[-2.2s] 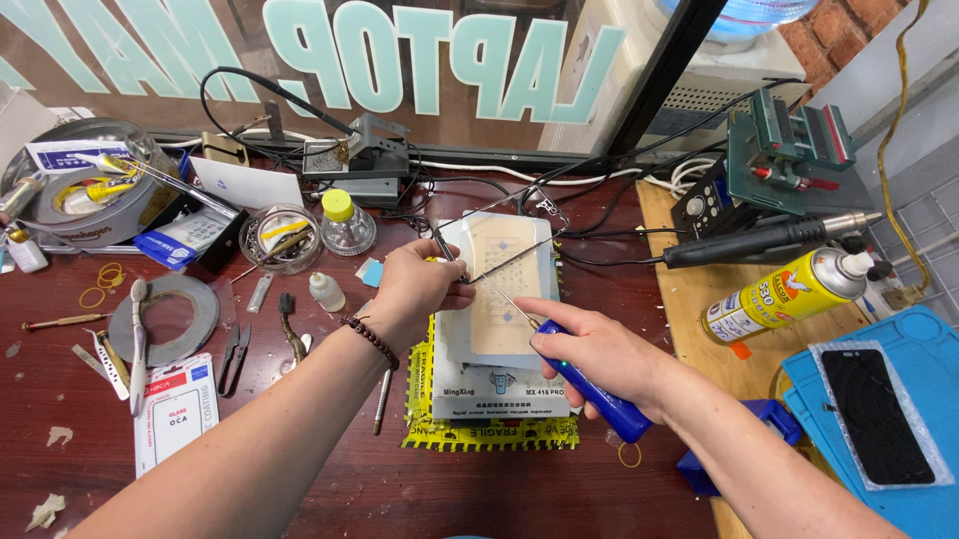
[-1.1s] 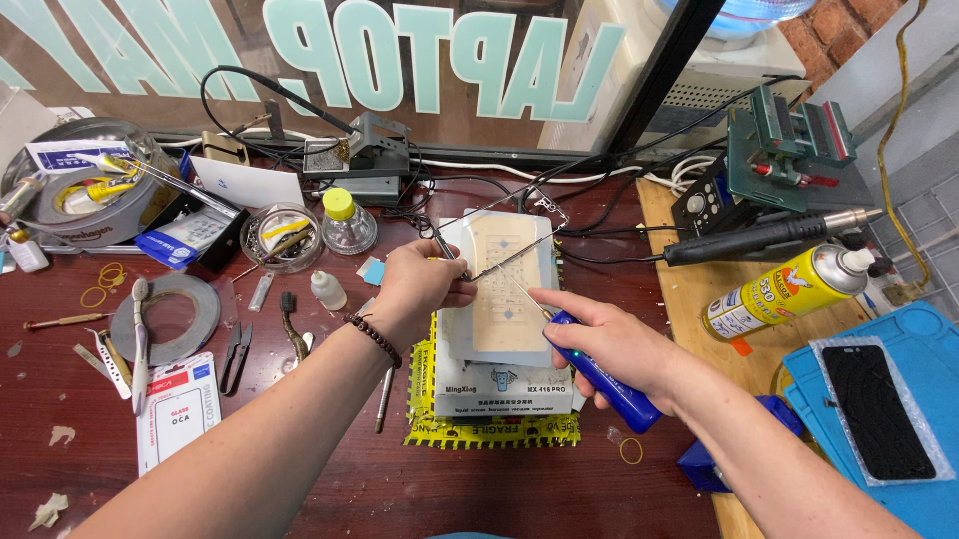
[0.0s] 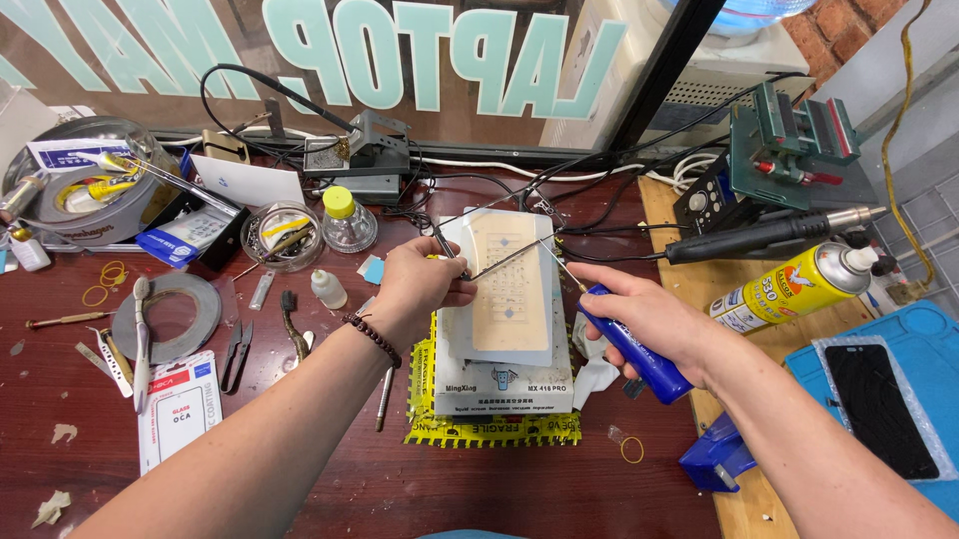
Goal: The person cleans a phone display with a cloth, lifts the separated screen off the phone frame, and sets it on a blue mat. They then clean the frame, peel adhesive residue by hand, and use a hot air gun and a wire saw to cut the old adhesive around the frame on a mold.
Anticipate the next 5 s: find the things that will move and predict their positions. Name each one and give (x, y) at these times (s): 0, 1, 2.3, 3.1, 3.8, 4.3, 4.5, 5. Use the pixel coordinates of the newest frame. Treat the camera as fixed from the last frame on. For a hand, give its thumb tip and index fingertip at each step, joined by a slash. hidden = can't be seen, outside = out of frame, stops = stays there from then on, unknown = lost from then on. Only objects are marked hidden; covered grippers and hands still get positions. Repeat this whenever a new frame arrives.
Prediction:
thin black phone frame: (499, 231) (501, 229) (502, 236) (502, 237) (503, 288) (491, 274) (489, 263) (520, 227)
blue rotary glue remover tool: (634, 343) (582, 383) (557, 349) (556, 332) (609, 347) (611, 323) (619, 288) (602, 274)
left hand: (463, 261)/(460, 254) (463, 260)/(460, 255) (462, 270)/(466, 263) (464, 267)/(465, 260) (447, 294)/(437, 301) (428, 262)/(428, 263) (427, 230)/(426, 233) (399, 199)/(409, 217)
right hand: (578, 299)/(569, 268) (521, 348)/(506, 305) (504, 323)/(484, 276) (507, 299)/(492, 254) (564, 300)/(558, 262) (587, 268)/(586, 241) (571, 261)/(593, 204) (577, 237)/(596, 190)

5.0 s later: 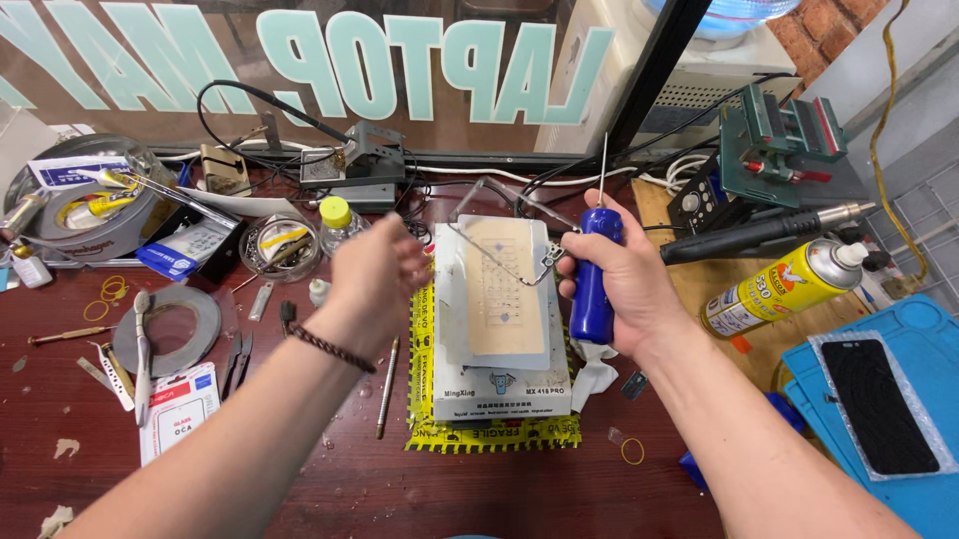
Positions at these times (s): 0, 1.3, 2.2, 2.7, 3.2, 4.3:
thin black phone frame: (512, 231) (467, 218) (466, 215) (465, 222) stops
blue rotary glue remover tool: (595, 275) (594, 388) (600, 388) (599, 383) (599, 380) (614, 375)
left hand: (393, 206)/(404, 224) (471, 257)/(492, 261) (474, 257)/(491, 259) (471, 253)/(491, 260) (479, 257)/(494, 261) (484, 272)/(489, 261)
right hand: (568, 239)/(587, 193) (538, 353)/(524, 305) (540, 354)/(527, 306) (543, 349)/(529, 302) (542, 346)/(528, 298) (559, 338)/(545, 294)

